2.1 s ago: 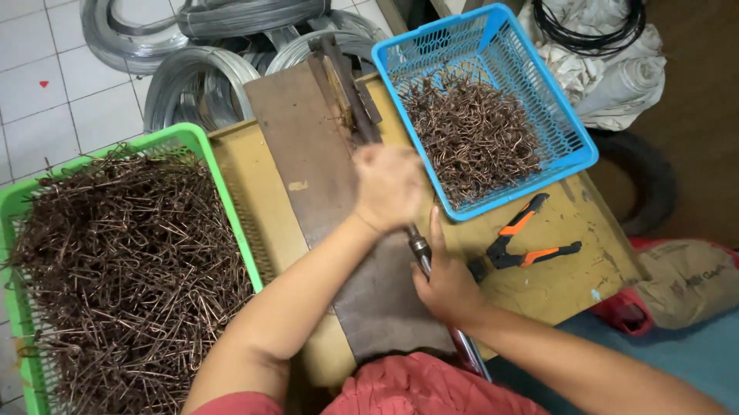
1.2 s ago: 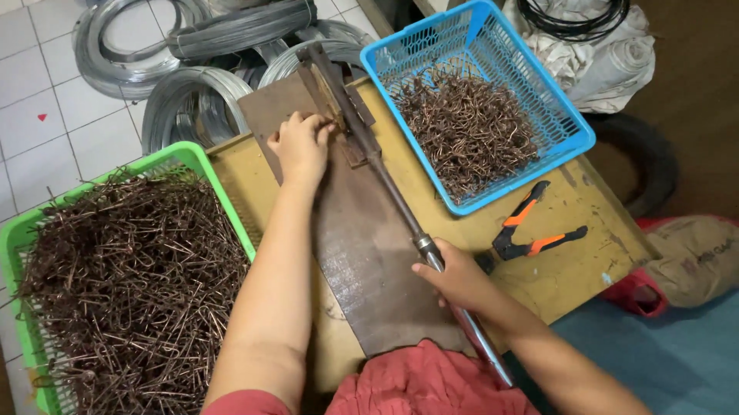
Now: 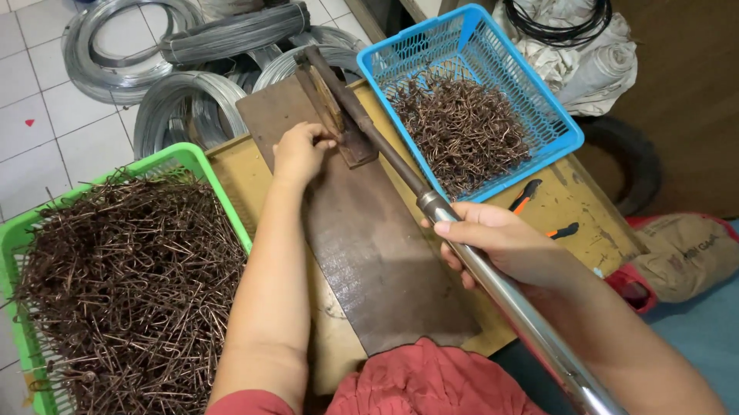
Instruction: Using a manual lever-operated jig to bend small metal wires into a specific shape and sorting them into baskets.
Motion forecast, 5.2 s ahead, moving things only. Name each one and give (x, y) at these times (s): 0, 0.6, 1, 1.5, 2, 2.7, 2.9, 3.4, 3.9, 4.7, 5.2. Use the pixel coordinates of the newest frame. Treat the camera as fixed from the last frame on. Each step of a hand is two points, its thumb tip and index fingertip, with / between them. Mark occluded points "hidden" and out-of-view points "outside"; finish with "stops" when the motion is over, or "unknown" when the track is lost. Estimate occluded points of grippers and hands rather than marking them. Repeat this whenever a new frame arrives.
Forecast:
steel jig lever with chrome handle: (431, 202) (420, 242) (418, 245) stops
small copper wire loop: (334, 138) (347, 158) (347, 159) (356, 150) hidden hidden hidden hidden hidden hidden hidden
small copper wire loop: hidden hidden hidden hidden hidden hidden hidden hidden hidden (211, 246) (235, 241)
left hand: (333, 143)/(333, 141) (339, 144)/(334, 155) (345, 140)/(347, 143) (355, 176)/(360, 137) (469, 196)/(476, 161) (317, 253)/(279, 201) (207, 264)/(151, 229) (223, 269)/(213, 254) (200, 282)/(224, 266) (176, 237)/(181, 230) (225, 248)/(218, 238)
right hand: (434, 225)/(435, 237) (414, 265)/(415, 252) (410, 268)/(418, 258) (410, 267)/(416, 258) (405, 268)/(412, 255) (407, 265)/(413, 253) (407, 265)/(413, 253) (410, 265)/(415, 257) (411, 265)/(418, 267) stops

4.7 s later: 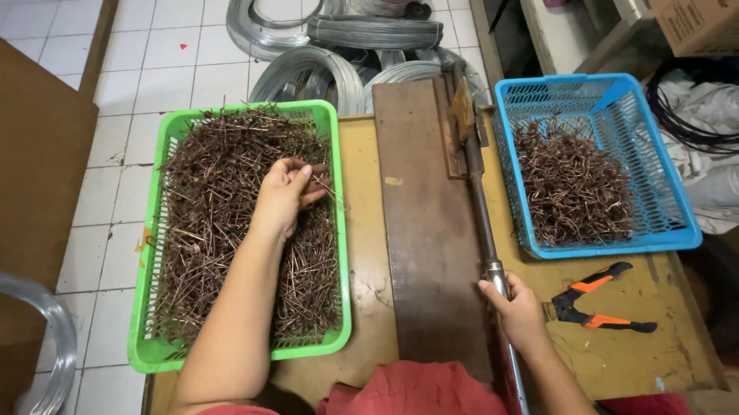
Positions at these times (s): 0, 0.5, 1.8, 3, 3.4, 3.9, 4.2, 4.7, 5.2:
steel jig lever with chrome handle: (492, 267) (492, 268) (559, 218) (530, 246) (532, 244) (520, 254) stops
small copper wire loop: (327, 189) (344, 194) (432, 138) (450, 138) (460, 131) (465, 128) (467, 126) (460, 132) (458, 131)
left hand: (307, 169)/(310, 166) (336, 196)/(331, 186) (423, 135)/(414, 135) (447, 131)/(438, 133) (452, 128)/(446, 129) (462, 127)/(449, 127) (464, 127)/(453, 126) (449, 139)/(445, 132) (447, 136)/(448, 136)
right hand: (483, 284)/(487, 290) (482, 283)/(485, 289) (551, 242)/(542, 250) (519, 273)/(520, 272) (527, 272)/(511, 259) (507, 282)/(504, 268) (507, 283)/(505, 266) (506, 292)/(528, 248) (506, 285)/(530, 244)

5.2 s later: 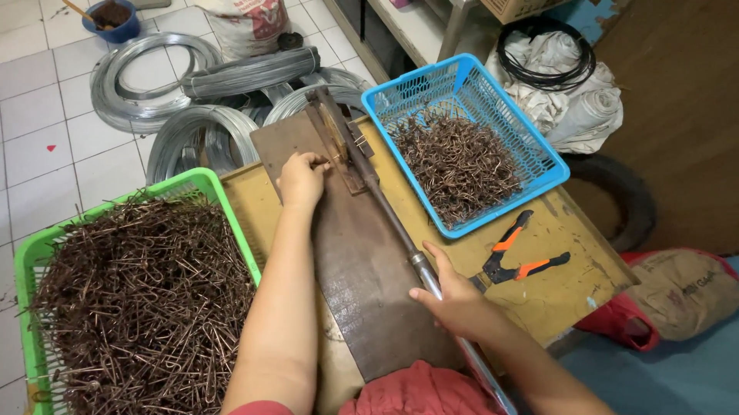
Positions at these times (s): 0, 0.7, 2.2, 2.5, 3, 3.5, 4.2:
left hand: (326, 165)/(328, 164) (323, 166)/(328, 165) (446, 247)/(458, 220) (445, 251)/(456, 219) (442, 247)/(451, 217) (422, 218)/(424, 198) (328, 154)/(330, 156)
right hand: (413, 291)/(425, 242) (411, 292)/(422, 244) (409, 293)/(406, 249) (405, 286)/(415, 248) (409, 279)/(416, 248) (408, 279)/(424, 222) (404, 277)/(419, 231)

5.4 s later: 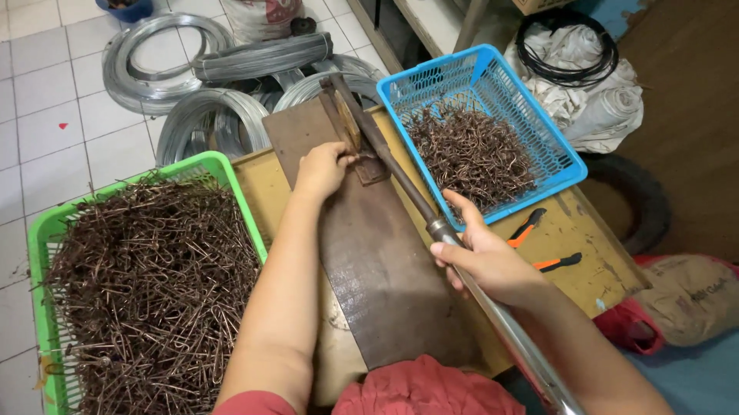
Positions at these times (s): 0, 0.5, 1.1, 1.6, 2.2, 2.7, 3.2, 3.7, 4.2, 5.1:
steel jig lever with chrome handle: (439, 228) (436, 252) (428, 259) stops
small copper wire loop: (358, 157) (369, 175) (393, 180) (406, 192) (399, 186) (399, 182) (394, 184) (392, 177) (387, 171) (376, 202)
left hand: (352, 158)/(354, 160) (364, 159)/(366, 167) (393, 186)/(396, 171) (409, 199)/(416, 180) (404, 198)/(404, 183) (405, 190)/(403, 179) (406, 198)/(404, 177) (395, 178)/(398, 162) (397, 177)/(395, 164) (391, 193)/(394, 195)
right hand: (435, 250)/(445, 192) (432, 277)/(444, 224) (422, 278)/(430, 235) (422, 279)/(428, 238) (421, 280)/(427, 238) (422, 279)/(428, 238) (421, 278)/(426, 239) (421, 278)/(425, 239) (421, 278)/(424, 242) (421, 279)/(422, 245)

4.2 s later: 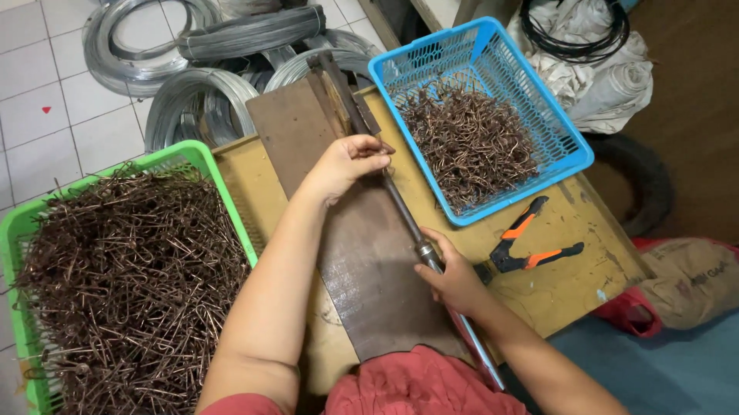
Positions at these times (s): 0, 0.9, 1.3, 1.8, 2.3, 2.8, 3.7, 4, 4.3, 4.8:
steel jig lever with chrome handle: (424, 247) (424, 249) (423, 248) (422, 250) (425, 250) (426, 247) (422, 248) (420, 242) (418, 204) (418, 205)
small copper wire loop: (380, 154) (368, 189) hidden hidden hidden hidden hidden hidden hidden hidden
small copper wire loop: hidden hidden hidden hidden hidden hidden (219, 267) (265, 206) (312, 138) (329, 124)
left hand: (391, 160)/(389, 146) (384, 178)/(388, 180) (458, 155)/(460, 145) (429, 243)/(428, 197) (208, 281)/(180, 241) (237, 285)/(231, 273) (207, 239)/(214, 231) (258, 185)/(256, 177) (294, 129)/(291, 130) (320, 118)/(317, 121)
right hand: (417, 268)/(420, 229) (417, 269)/(418, 232) (416, 270)/(419, 234) (415, 272)/(419, 237) (415, 270)/(422, 241) (421, 265)/(421, 238) (416, 265)/(420, 235) (413, 261)/(427, 215) (418, 227)/(425, 168) (417, 236)/(422, 177)

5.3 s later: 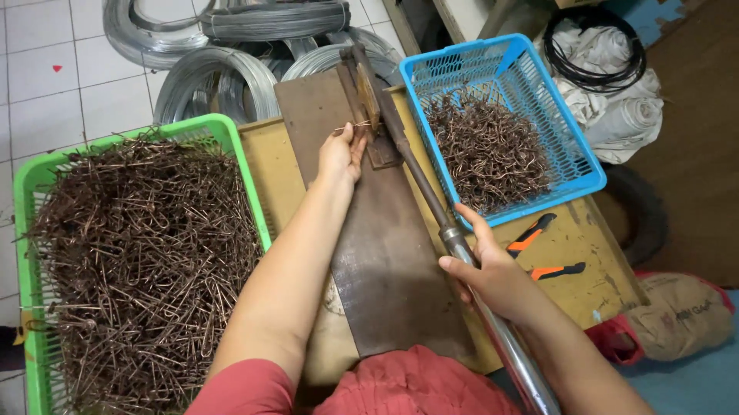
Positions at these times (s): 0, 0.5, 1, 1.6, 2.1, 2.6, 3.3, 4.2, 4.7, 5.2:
steel jig lever with chrome handle: (450, 233) (445, 241) (443, 242) (443, 247) (437, 245) (434, 251) (436, 254) (432, 251) (432, 251) (435, 243)
small copper wire loop: (359, 124) (374, 121) stops
left hand: (348, 121)/(345, 125) (365, 120)/(361, 126) (369, 119)/(367, 125) (479, 201)/(487, 178) (488, 238)/(495, 216) (480, 237)/(490, 210) (477, 233)/(488, 202) (479, 232)/(486, 202) (477, 231)/(484, 201) (437, 192)/(446, 173)
right hand: (444, 263)/(455, 208) (440, 268)/(454, 214) (438, 264)/(458, 212) (441, 276)/(487, 211) (426, 272)/(441, 225) (438, 268)/(444, 224) (434, 265)/(444, 227) (429, 263)/(444, 216) (426, 261)/(444, 218) (429, 261)/(460, 207)

